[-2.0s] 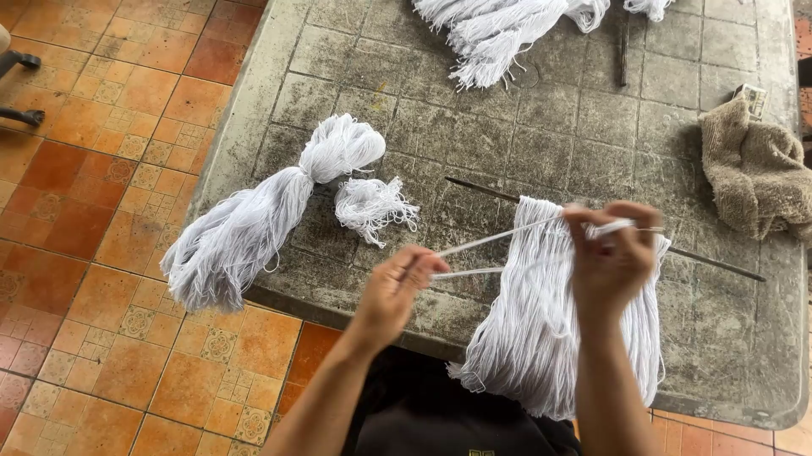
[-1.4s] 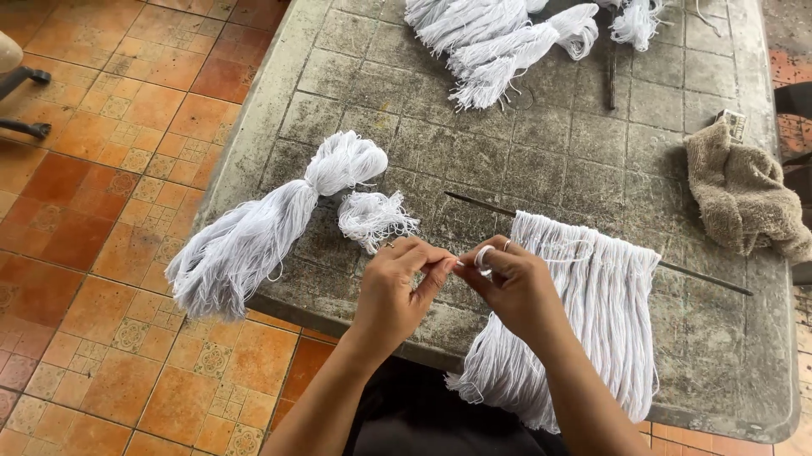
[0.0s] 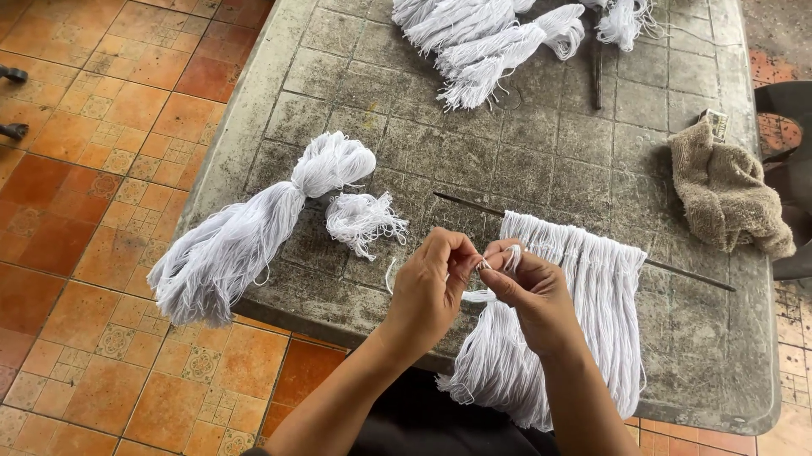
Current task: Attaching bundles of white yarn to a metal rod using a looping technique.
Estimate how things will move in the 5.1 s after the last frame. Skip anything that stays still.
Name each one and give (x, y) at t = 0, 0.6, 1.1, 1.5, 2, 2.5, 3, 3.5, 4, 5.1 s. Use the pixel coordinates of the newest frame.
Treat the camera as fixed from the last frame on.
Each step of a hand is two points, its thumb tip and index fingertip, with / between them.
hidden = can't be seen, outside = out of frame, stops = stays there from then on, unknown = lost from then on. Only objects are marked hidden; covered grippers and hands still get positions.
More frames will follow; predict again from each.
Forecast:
small tangled clump of white yarn: (363, 220) (363, 220) (363, 220) (363, 220) (363, 220) (363, 220) (363, 220) (363, 220) (363, 220) (379, 231)
thin bunch of white yarn strands: (507, 260) (494, 255) (495, 256) (497, 251) (500, 252) (496, 256) (496, 257) (491, 264) (484, 267) (440, 213)
left hand: (471, 255)/(468, 258) (469, 258)/(468, 261) (438, 238)/(441, 245) (461, 252)/(461, 258) (461, 262)/(458, 269) (481, 270)/(477, 272) (484, 268)/(483, 268) (464, 260)/(460, 247) (464, 294)/(457, 318) (385, 262)/(384, 239)
right hand: (480, 271)/(485, 269) (489, 255)/(480, 266) (487, 257)/(476, 274) (463, 264)/(465, 263) (473, 265)/(476, 263) (523, 244)/(503, 227) (516, 241)/(492, 232) (515, 246)/(486, 233) (511, 234)/(499, 231) (405, 220)/(419, 224)

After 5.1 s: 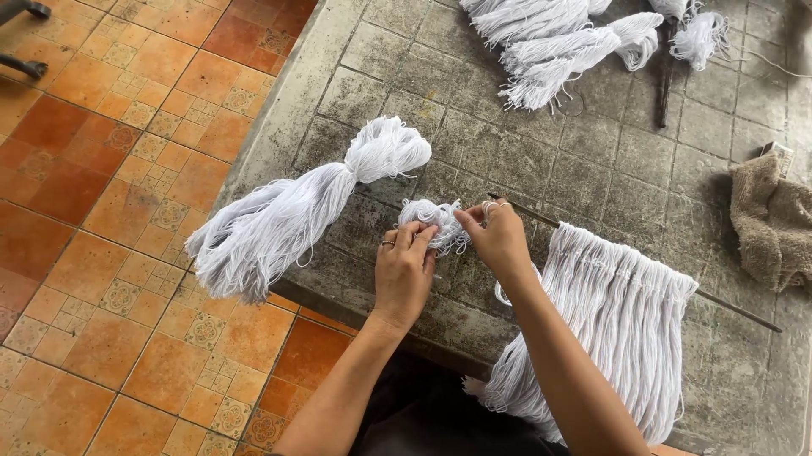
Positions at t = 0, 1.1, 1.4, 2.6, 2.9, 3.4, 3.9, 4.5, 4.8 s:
small tangled clump of white yarn: (431, 223) (435, 204) stops
thin bunch of white yarn strands: (491, 212) (690, 307) (740, 353) (703, 329) (679, 336) (691, 340) (661, 329) (589, 294) (563, 288)
left hand: (431, 255)/(434, 231) (576, 317)/(597, 319) (502, 265)/(509, 268) (445, 265)/(448, 279) (416, 238)/(419, 245) (442, 253)/(441, 248) (448, 234)/(441, 225) (482, 269)/(475, 262) (497, 273)/(476, 273)
right hand: (455, 214)/(466, 220) (644, 309)/(635, 299) (762, 354)/(755, 337) (713, 285)/(729, 284) (684, 288)/(690, 291) (735, 298)/(738, 303) (666, 266)/(664, 270) (595, 273)/(551, 283) (505, 297)/(503, 268)

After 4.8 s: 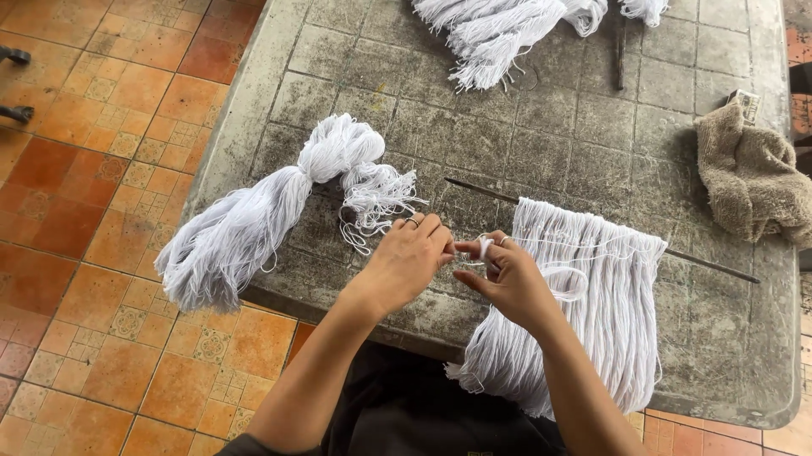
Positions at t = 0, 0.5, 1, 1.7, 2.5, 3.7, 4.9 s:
thin bunch of white yarn strands: (520, 263) (499, 254) (513, 248) (633, 254) (481, 234) (527, 237) (502, 239)
left hand: (456, 256)/(437, 258) (474, 258)/(470, 250) (490, 269)/(502, 261) (359, 242)/(359, 230) (433, 240)/(436, 243) (508, 286)/(496, 286) (491, 245)/(486, 252)
right hand: (463, 279)/(461, 250) (461, 264)/(462, 265) (493, 246)/(509, 256) (642, 206)/(653, 214) (467, 250)/(469, 242) (520, 238)/(520, 239) (504, 239)/(492, 248)

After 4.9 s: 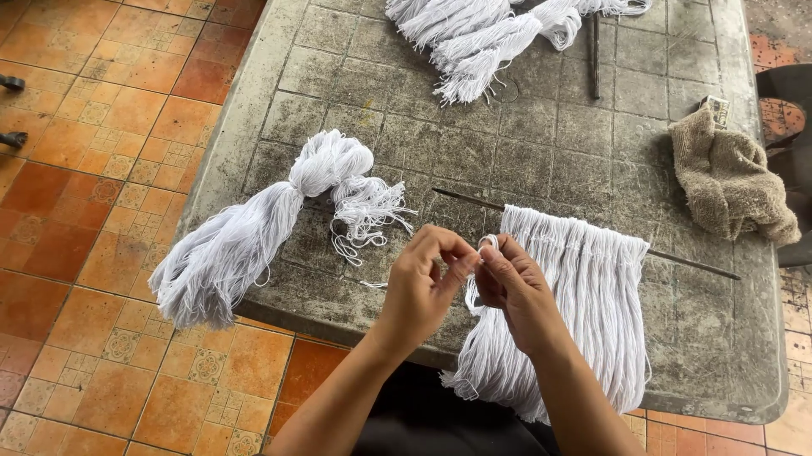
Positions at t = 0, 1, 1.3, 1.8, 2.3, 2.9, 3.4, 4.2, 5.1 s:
small tangled clump of white yarn: (368, 209) (368, 209) (368, 209) (368, 209) (368, 209) (368, 209) (368, 205) (391, 224) (394, 224)
thin bunch of white yarn strands: (486, 251) (491, 257) (486, 274) (476, 256) (498, 252) (502, 253) (578, 283) (514, 275) (493, 234)
left hand: (474, 258)/(470, 264) (440, 240)/(440, 253) (464, 265)/(459, 273) (438, 250)/(438, 250) (491, 266)/(481, 244) (493, 276)/(487, 302) (372, 229)/(357, 197) (385, 259)/(390, 245) (424, 256)/(436, 229)
right hand: (488, 251)/(477, 260) (482, 258)/(478, 264) (494, 242)/(466, 251) (475, 257)/(471, 277) (525, 231)/(491, 239) (538, 231)/(498, 204) (721, 288)/(719, 308) (448, 228)/(439, 227) (453, 242)/(459, 239)

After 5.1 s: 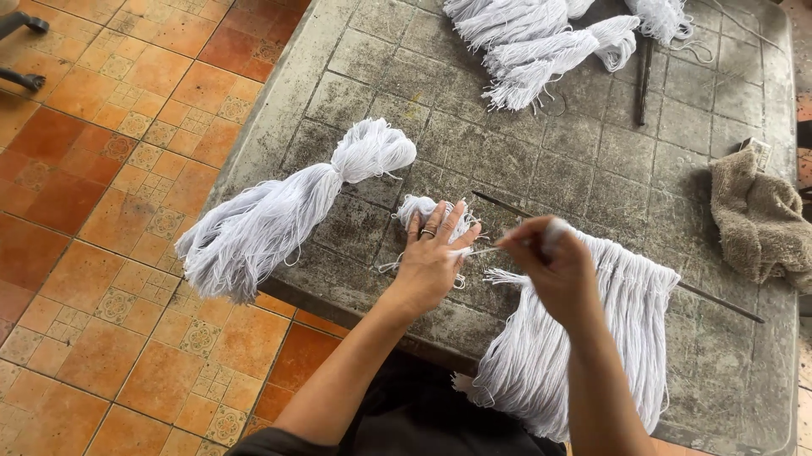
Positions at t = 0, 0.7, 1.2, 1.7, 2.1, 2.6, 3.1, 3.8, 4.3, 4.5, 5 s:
small tangled clump of white yarn: (435, 218) (439, 221) (464, 232) (458, 223) (415, 208) (407, 197) stops
thin bunch of white yarn strands: (548, 241) (577, 370) (512, 261) (642, 381) (589, 305) (627, 280) (642, 322) (547, 252) (576, 303) (573, 308) (567, 315)
left hand: (462, 254)/(478, 228) (458, 236)/(467, 209) (459, 234)/(475, 203) (442, 232)/(459, 203) (458, 231)/(485, 202) (434, 237)/(438, 206) (456, 255)/(473, 236) (484, 264)/(491, 252) (488, 276)/(484, 275) (433, 276)/(430, 274) (435, 287)/(426, 284)
right hand: (505, 243)/(512, 241) (561, 281)/(567, 267) (488, 268)/(486, 282) outside (569, 318)/(548, 309) (602, 287)/(575, 288) (766, 249)/(742, 253) (526, 265)/(526, 257) (506, 272)/(511, 272) (487, 274)/(494, 269) (481, 277)/(487, 275)

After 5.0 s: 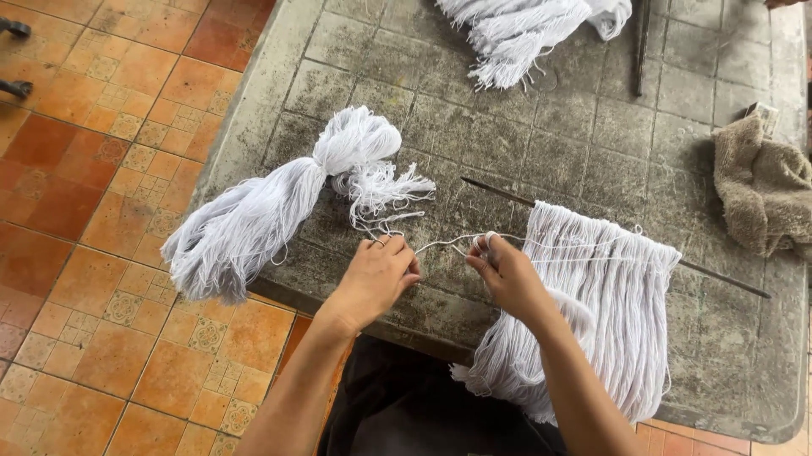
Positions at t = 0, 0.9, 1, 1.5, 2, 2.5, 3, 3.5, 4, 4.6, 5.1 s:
thin bunch of white yarn strands: (558, 299) (500, 251) (501, 250) (502, 251) (638, 286) (516, 241) (512, 253) (553, 250) (555, 246) (537, 240) (528, 241)
left hand: (421, 277)/(412, 274) (472, 243)/(475, 251) (469, 239)/(475, 245) (470, 242)/(471, 248) (416, 236)/(427, 239) (488, 246)/(490, 247) (488, 268)/(496, 267) (511, 250)/(518, 246) (515, 243)/(512, 247) (506, 241)/(509, 247) (478, 222)/(478, 230)
right hand: (469, 265)/(475, 262) (464, 257)/(467, 259) (465, 255)/(468, 259) (461, 258)/(466, 259) (686, 196)/(684, 222) (487, 251)/(491, 244) (473, 265)/(469, 251) (513, 257)/(516, 250) (518, 253)/(521, 250) (527, 241)/(515, 252) (516, 242)/(508, 253)

